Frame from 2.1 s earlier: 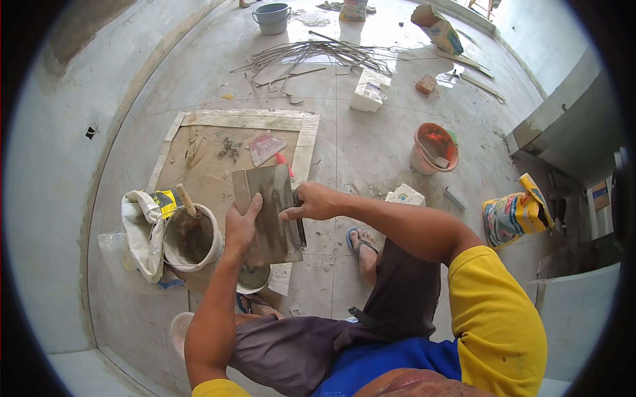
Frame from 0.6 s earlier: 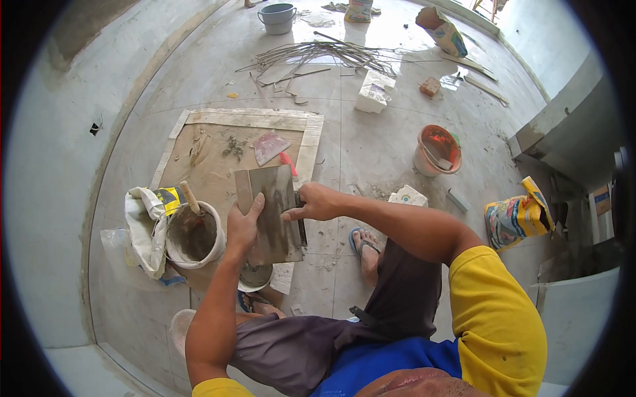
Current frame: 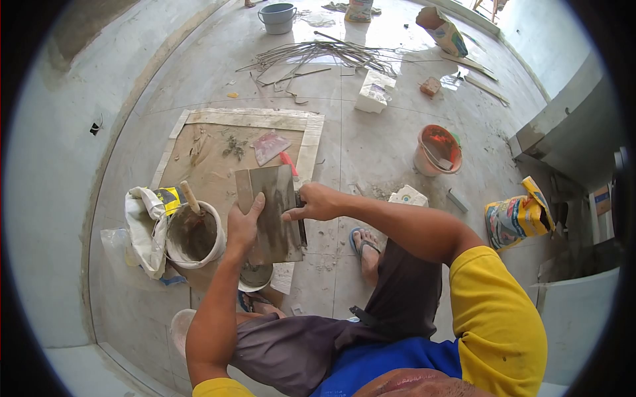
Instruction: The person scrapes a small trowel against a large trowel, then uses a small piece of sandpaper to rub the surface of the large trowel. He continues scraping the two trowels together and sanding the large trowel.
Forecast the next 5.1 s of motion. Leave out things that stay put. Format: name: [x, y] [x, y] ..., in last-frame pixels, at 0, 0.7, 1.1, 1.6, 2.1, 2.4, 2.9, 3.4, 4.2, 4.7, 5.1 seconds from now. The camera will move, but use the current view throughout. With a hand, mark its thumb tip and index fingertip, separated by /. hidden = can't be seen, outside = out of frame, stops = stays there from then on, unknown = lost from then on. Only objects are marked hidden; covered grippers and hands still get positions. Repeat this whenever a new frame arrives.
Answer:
large steel trowel with wooden grip: [268, 213] [267, 211] [250, 204] [252, 207] [256, 207] [258, 208] [260, 211] [261, 210] [257, 212] stops
small steel trowel with black grip: [301, 222] [299, 216] [297, 169] [302, 171] [304, 184] [309, 181] [311, 186] [315, 177] [313, 184] stops
right hand: [285, 220]/[312, 209] [284, 187]/[305, 215] [305, 145]/[304, 167] [308, 138]/[300, 156] [294, 159]/[299, 167] [299, 154]/[304, 163] [298, 159]/[306, 167] [302, 152]/[308, 163] [301, 158]/[307, 165] stops

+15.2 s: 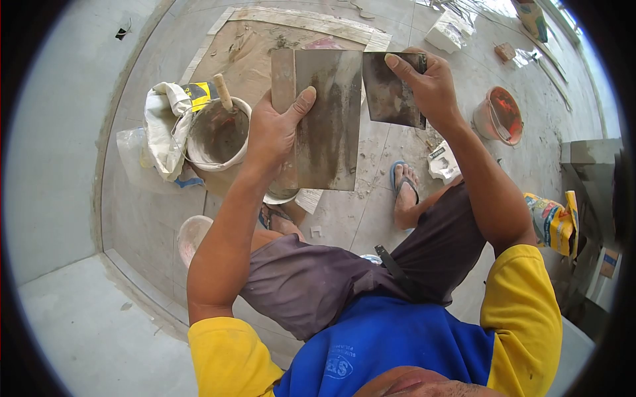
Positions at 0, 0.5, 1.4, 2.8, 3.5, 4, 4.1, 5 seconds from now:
left hand: [314, 89]/[305, 87] [329, 99]/[312, 94] [312, 90]/[297, 91] [311, 103]/[296, 99] stops
right hand: [387, 58]/[388, 66] [369, 71]/[376, 69] [386, 68]/[391, 65] [356, 110]/[342, 84] [354, 112]/[340, 88] [357, 112]/[342, 88] [355, 110]/[341, 88] [358, 109]/[344, 83]

